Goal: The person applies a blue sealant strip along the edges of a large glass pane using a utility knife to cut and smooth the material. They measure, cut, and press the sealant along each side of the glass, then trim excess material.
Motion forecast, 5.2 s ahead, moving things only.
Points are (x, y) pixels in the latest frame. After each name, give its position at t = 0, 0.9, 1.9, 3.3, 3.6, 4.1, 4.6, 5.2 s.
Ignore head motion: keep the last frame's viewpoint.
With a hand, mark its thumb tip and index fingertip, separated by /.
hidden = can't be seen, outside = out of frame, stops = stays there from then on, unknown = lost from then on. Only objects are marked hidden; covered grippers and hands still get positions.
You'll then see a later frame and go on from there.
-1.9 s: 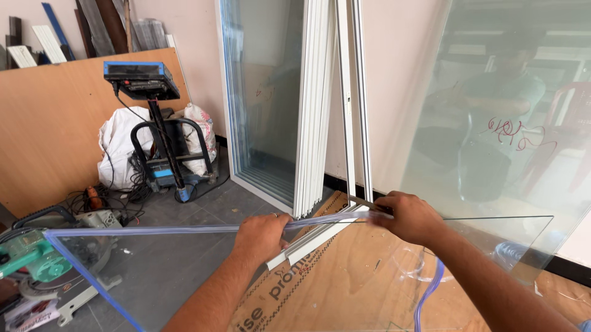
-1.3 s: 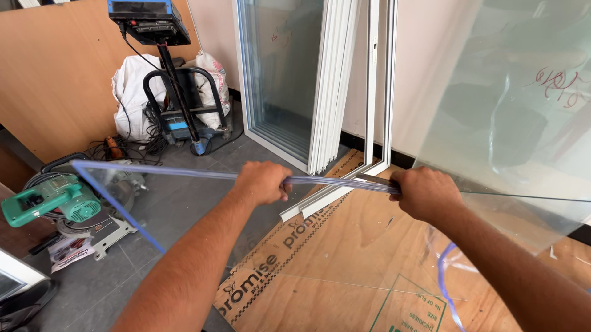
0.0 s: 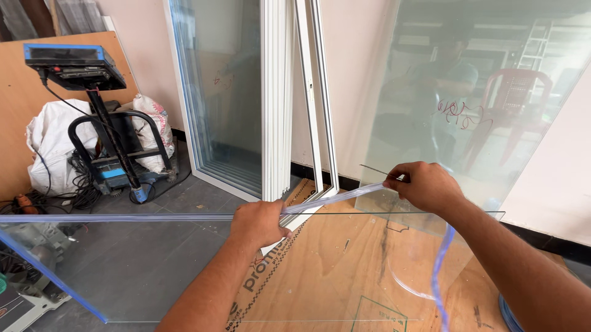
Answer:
large clear glass pane: (268, 272) (253, 266) (262, 262) (313, 251) (334, 251) (357, 264) (379, 266) (390, 261)
blue sealant strip: (332, 198) (370, 216) (394, 205) (445, 204) (455, 210) (485, 218) (483, 215) (502, 213)
utility knife: (388, 174) (406, 211) (436, 198) (487, 194) (494, 202) (566, 209) (557, 207) (550, 200)
left hand: (289, 237)/(280, 216) (330, 231)/(315, 215) (376, 231)/(362, 207) (419, 235)/(407, 211) (426, 230)/(418, 203) (427, 231)/(418, 209) (427, 235)/(415, 223) (460, 233)/(446, 219)
right hand: (386, 184)/(393, 185) (418, 219)/(419, 227) (420, 204)/(426, 208) (478, 197)/(474, 196) (488, 206)/(482, 208) (573, 227)/(560, 224) (550, 213)/(552, 214) (547, 209)/(545, 211)

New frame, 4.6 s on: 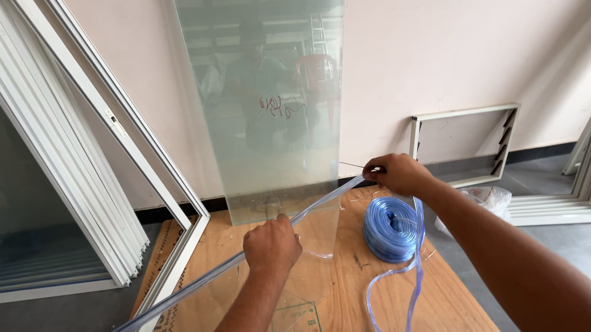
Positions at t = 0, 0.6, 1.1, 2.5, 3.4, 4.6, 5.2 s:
large clear glass pane: (268, 295) (275, 283) (243, 299) (242, 282) (198, 314) outside (208, 306)
blue sealant strip: (328, 197) (339, 189) (325, 181) (324, 175) (317, 187) (247, 228) (311, 190)
utility knife: (368, 168) (362, 165) (346, 158) (336, 163) (314, 175) (279, 215) (328, 174)
left hand: (296, 238)/(282, 232) (319, 221)/(304, 214) (316, 216)/(300, 212) (323, 201)/(308, 197) (316, 199)/(300, 187) (221, 270)/(208, 240) (303, 198)/(296, 193)
right hand: (366, 176)/(367, 174) (363, 173)/(363, 173) (349, 164)/(348, 163) (340, 168)/(335, 167) (324, 180)/(317, 174) (301, 208)/(287, 197) (329, 182)/(321, 178)

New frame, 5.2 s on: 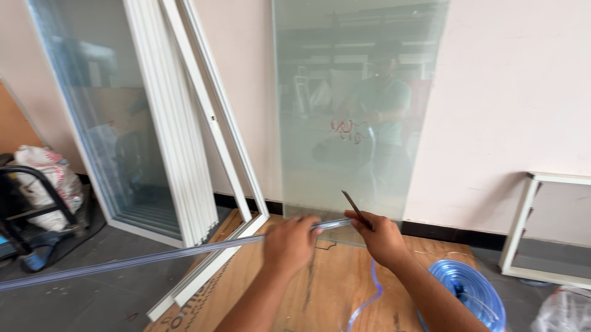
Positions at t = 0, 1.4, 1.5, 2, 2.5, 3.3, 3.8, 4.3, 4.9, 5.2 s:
large clear glass pane: (194, 295) (249, 285) (248, 287) (249, 281) (255, 280) (247, 283) (249, 286) (249, 284) (242, 286) (244, 286)
blue sealant strip: (332, 223) (365, 222) (363, 222) (364, 221) (367, 222) (358, 223) (358, 227) (362, 221) stops
utility knife: (358, 212) (359, 242) (355, 225) (358, 229) (357, 225) (375, 212) (361, 208) (365, 204) (353, 218) (352, 218)
left hand: (318, 229)/(314, 222) (350, 225)/(346, 218) (351, 225)/(347, 219) (351, 225)/(346, 220) (350, 228)/(346, 221) (348, 228)/(343, 223) (349, 230)/(343, 225) (348, 226)/(343, 221) stops
right hand: (355, 221)/(351, 214) (360, 257)/(363, 241) (361, 249)/(363, 237) (363, 247)/(363, 238) (365, 241)/(364, 237) (370, 229)/(376, 223) (369, 221)/(370, 215) (377, 220)/(379, 214) (366, 244)/(366, 224) (367, 246)/(366, 227)

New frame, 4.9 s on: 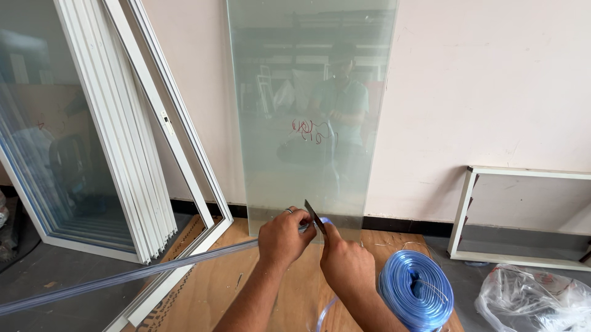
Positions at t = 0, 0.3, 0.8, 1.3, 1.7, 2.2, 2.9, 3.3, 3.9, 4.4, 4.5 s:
blue sealant strip: (323, 221) (325, 221) (309, 228) (327, 225) (329, 229) (323, 222) (318, 219) (323, 220) (322, 222) (319, 220) (316, 222)
utility knife: (316, 218) (316, 217) (316, 219) (323, 230) (326, 236) (336, 205) (323, 210) (317, 218) (321, 226) (339, 196) (324, 204)
left hand: (312, 225)/(307, 221) (313, 226)/(310, 221) (315, 229)/(310, 223) (315, 229)/(310, 224) (315, 229)/(311, 224) (311, 225)/(308, 223) (311, 225)/(307, 221) (312, 226)/(308, 220) (312, 225)/(309, 218) (311, 236)/(307, 218) (311, 238)/(307, 218)
right hand: (329, 243)/(329, 222) (331, 244)/(329, 225) (329, 239)/(327, 229) (334, 247)/(333, 237) (337, 248)/(334, 235) (334, 222)/(337, 216) (333, 227)/(336, 226) (331, 237)/(334, 239) (330, 244)/(333, 243) (335, 217)/(330, 216) (326, 217)/(320, 220)

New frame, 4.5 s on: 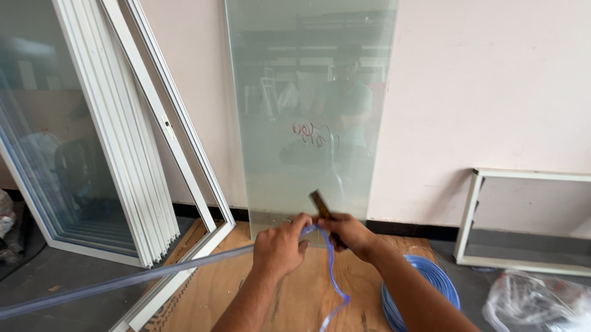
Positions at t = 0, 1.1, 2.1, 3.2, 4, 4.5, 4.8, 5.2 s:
large clear glass pane: (203, 300) (201, 296) outside outside (172, 211) (244, 135) (267, 103) (175, 64)
blue sealant strip: (314, 228) (311, 229) (305, 233) (183, 271) (168, 107) (74, 98) (112, 111) outside
utility knife: (322, 208) (331, 233) (321, 228) (334, 245) (373, 51) outside outside outside
left hand: (308, 244)/(304, 224) (309, 247)/(301, 218) (285, 259)/(282, 224) outside outside (95, 230)/(81, 230) (153, 252)/(142, 250) (115, 159)/(87, 151)
right hand: (324, 222)/(318, 225) (325, 239)/(322, 233) (316, 237)/(317, 233) (321, 253)/(320, 259) (353, 83)/(352, 92) unknown

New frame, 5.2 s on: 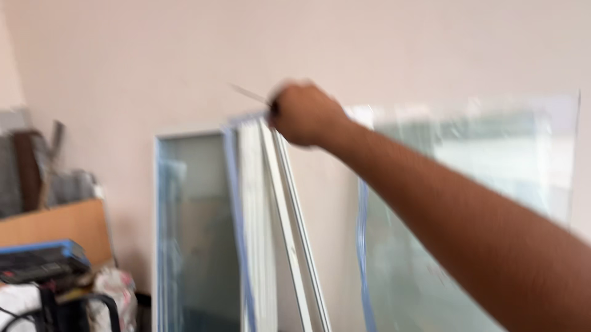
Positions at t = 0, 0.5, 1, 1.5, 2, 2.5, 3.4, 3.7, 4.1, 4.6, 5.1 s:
large clear glass pane: (406, 249) (429, 203) (447, 209) (458, 209) (461, 204) (458, 205) (442, 204) (442, 199) (437, 195) (435, 194) (426, 199)
blue sealant strip: (254, 117) (271, 107) (283, 104) (356, 77) (373, 74) (395, 88) (418, 78) (430, 80) (442, 61) (448, 74) (485, 79)
utility knife: (259, 98) (275, 85) (302, 55) (446, 1) (455, 8) (450, 36) (465, 28) (485, 35) (517, 8) (535, 33) (559, 40)
left hand: (299, 316)/(268, 300) (297, 158)/(248, 77) (292, 176)/(253, 140) (299, 178)/(251, 146) (326, 168)/(292, 119) (377, 158)/(331, 117) (411, 152)/(364, 112) (408, 154)/(370, 110) (405, 149)/(368, 84) (403, 154)/(364, 115) (461, 149)/(406, 109)
right hand: (276, 121)/(280, 120) (281, 119)/(290, 118) (308, 105)/(321, 100) (443, 38)/(454, 29) (446, 44)/(464, 39) (449, 62)/(459, 55) (464, 60)/(475, 56) (487, 66)/(486, 67) (519, 24)/(510, 15) (532, 57)/(518, 48) (554, 67)/(539, 58)

